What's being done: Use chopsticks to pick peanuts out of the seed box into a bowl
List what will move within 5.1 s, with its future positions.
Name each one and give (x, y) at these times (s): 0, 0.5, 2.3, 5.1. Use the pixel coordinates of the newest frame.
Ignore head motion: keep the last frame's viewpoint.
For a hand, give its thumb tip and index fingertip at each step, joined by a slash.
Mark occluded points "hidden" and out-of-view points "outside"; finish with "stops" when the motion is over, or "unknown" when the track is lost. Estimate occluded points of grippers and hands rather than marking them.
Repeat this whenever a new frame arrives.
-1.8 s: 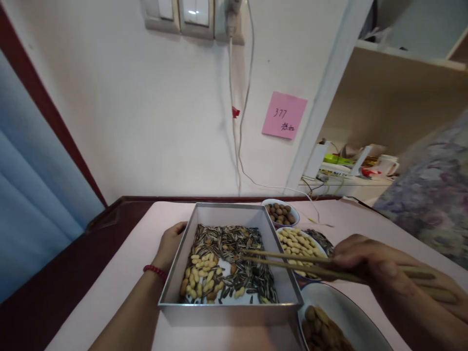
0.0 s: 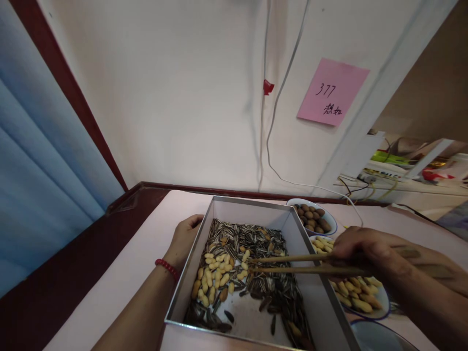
pair of wooden chopsticks: (344, 264) (310, 261) (462, 290) outside
right hand: (369, 249)/(342, 252) (319, 249)/(303, 258) outside outside

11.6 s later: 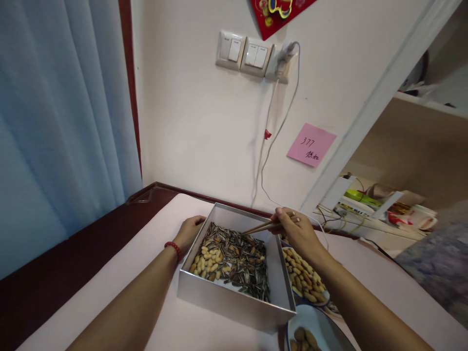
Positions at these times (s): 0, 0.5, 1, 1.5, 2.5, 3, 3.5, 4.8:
pair of wooden chopsticks: (269, 225) outside (384, 263) (265, 237) (262, 240) (327, 261) (423, 293) (271, 236)
right hand: (276, 208)/(271, 218) outside (433, 258)/(397, 256) (274, 225)/(266, 234) (268, 226)/(265, 240) unknown

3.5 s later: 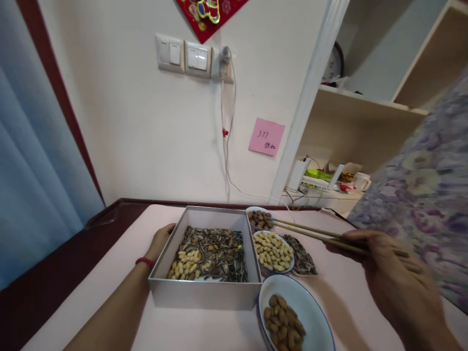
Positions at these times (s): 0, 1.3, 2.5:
pair of wooden chopsticks: (340, 241) (234, 227) (257, 234)
right hand: (370, 232)/(348, 235) (246, 212)/(242, 221) (268, 225)/(262, 232)

